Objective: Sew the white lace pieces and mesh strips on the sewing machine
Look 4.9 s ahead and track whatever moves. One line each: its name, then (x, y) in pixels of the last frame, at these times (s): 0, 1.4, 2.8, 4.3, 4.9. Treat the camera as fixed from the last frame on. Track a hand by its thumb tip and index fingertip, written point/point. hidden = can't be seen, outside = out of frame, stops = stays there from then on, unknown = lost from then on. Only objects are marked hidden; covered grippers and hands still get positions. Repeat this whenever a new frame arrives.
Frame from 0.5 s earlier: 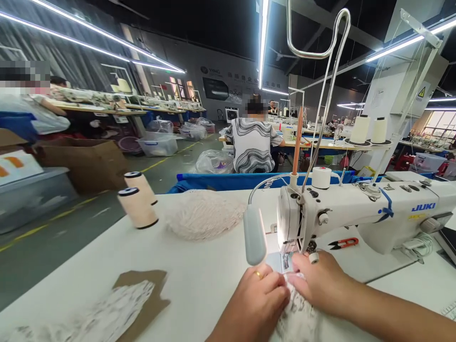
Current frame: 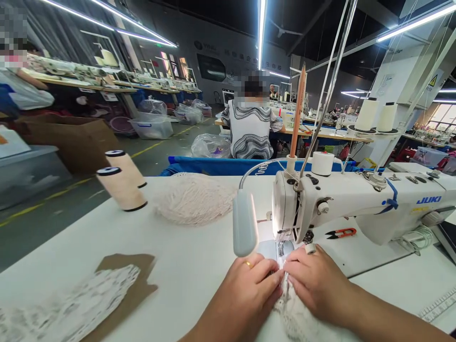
white lace piece: (294, 312) (290, 283) (289, 254) (289, 262) (288, 260)
left hand: (274, 278)/(281, 283) (274, 272)/(284, 272) (278, 262)/(280, 274) (278, 277)/(282, 283) (270, 265)/(280, 271)
right hand: (293, 278)/(286, 283) (297, 263)/(287, 264) (291, 260)/(292, 268) (285, 287)/(289, 284) (289, 275)/(284, 263)

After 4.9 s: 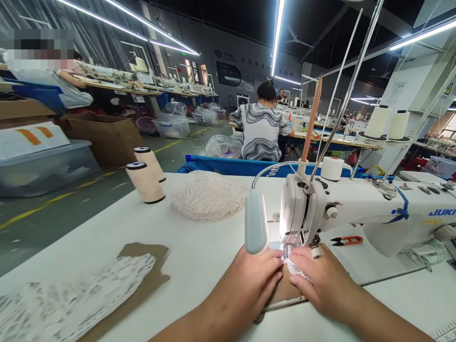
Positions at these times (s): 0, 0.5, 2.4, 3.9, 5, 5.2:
white lace piece: (293, 263) (287, 254) (279, 251) (275, 233) hidden hidden
right hand: (293, 278)/(288, 266) (298, 275)/(291, 269) (300, 277)/(289, 280) (301, 268)/(287, 263) (301, 273)/(288, 266) (302, 272)/(289, 266)

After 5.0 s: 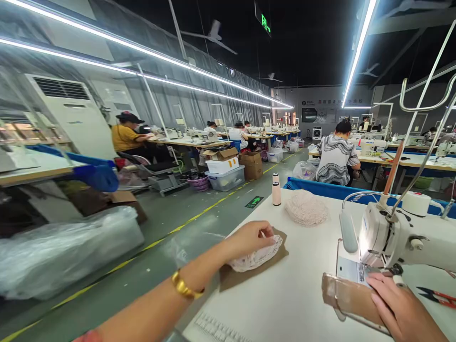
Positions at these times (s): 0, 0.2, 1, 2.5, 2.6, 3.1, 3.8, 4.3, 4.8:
white lace piece: hidden (262, 250) hidden (363, 322) (365, 324) (367, 325) (367, 326) (367, 321) (368, 315)
right hand: (377, 295)/(363, 282) (378, 294)/(363, 282) (366, 310)/(354, 281) (363, 298)/(367, 295) (365, 297)/(368, 298) (367, 293)/(369, 300) (369, 285)/(367, 288) (373, 292)/(371, 302) (376, 286)/(368, 285)

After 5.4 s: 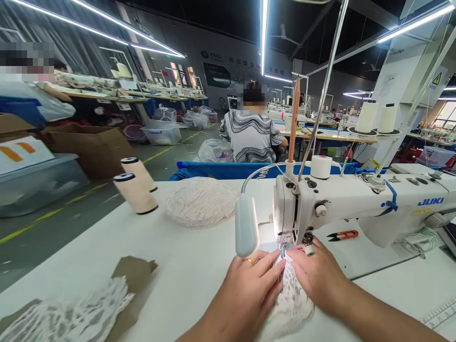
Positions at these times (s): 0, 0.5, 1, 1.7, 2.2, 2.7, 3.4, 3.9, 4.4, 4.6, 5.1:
white lace piece: (290, 296) (284, 269) (283, 261) (282, 266) (282, 264) (280, 267) (285, 263) (287, 261) (285, 258) stops
left hand: (273, 277)/(286, 270) (263, 293)/(274, 301) (274, 273)/(275, 275) (280, 277)/(269, 287) (282, 274)/(271, 289) (281, 274)/(269, 292) (283, 284)/(288, 303) (280, 269)/(283, 283) (280, 263)/(278, 282) (280, 281)/(280, 297) (274, 287)/(284, 293)
right hand: (299, 263)/(294, 270) (299, 283)/(295, 288) (298, 255)/(298, 261) (295, 257)/(295, 270) (296, 258)/(294, 266) (295, 259)/(293, 272) (289, 289)/(303, 296) (286, 284)/(294, 278) (295, 259)/(288, 268) (288, 283)/(298, 292) (292, 283)/(299, 288)

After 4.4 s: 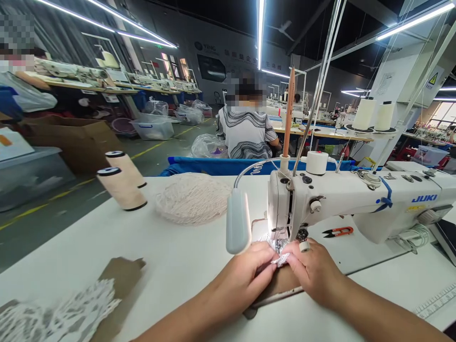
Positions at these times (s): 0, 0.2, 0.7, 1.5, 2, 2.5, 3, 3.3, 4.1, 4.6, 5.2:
white lace piece: (279, 255) (278, 254) (276, 255) (270, 243) (269, 237) (275, 286) (282, 286) (280, 277) (276, 253) (271, 244) (269, 239)
left hand: (275, 260)/(272, 279) (274, 278)/(273, 294) (267, 284)/(278, 289) (267, 268)/(280, 277) (263, 262)/(276, 258) (261, 268)/(260, 285) (269, 279)/(279, 285) (266, 273)/(276, 277) (267, 279)/(274, 294) (265, 265)/(278, 272) (263, 263)/(271, 246)
right hand: (289, 256)/(282, 265) (282, 280)/(292, 288) (286, 280)/(294, 285) (288, 272)/(288, 276) (289, 266)/(281, 258) (294, 279)/(289, 289) (298, 280)/(289, 288) (298, 273)/(287, 277) (294, 284)/(284, 287) (298, 271)/(284, 273) (298, 266)/(281, 257)

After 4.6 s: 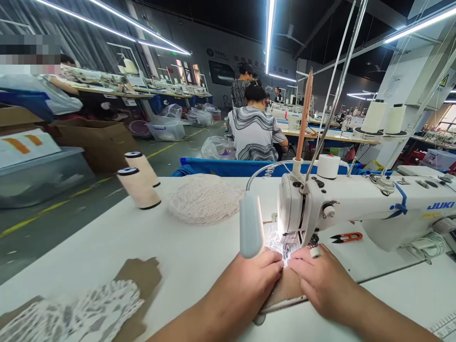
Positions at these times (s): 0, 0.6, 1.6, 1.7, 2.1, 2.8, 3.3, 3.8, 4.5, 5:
white lace piece: (279, 247) (276, 241) (258, 320) (259, 320) (269, 314) (279, 312) (281, 311) (281, 311) (282, 310) (285, 305)
left hand: (273, 269)/(286, 276) (271, 266)/(279, 249) (259, 269)/(246, 291) (260, 272)/(254, 280) (275, 273)/(265, 277) (286, 276)/(280, 295) (283, 278)/(283, 295) (286, 282)/(291, 281) (279, 268)/(278, 271) (277, 273)/(283, 280)
right hand: (306, 277)/(292, 278) (306, 271)/(289, 261) (278, 304)/(268, 306) (282, 304)/(273, 313) (289, 295)/(301, 301) (289, 281)/(288, 277) (291, 275)/(290, 280) (292, 277)/(293, 285) (297, 265)/(295, 273) (296, 271)/(295, 283)

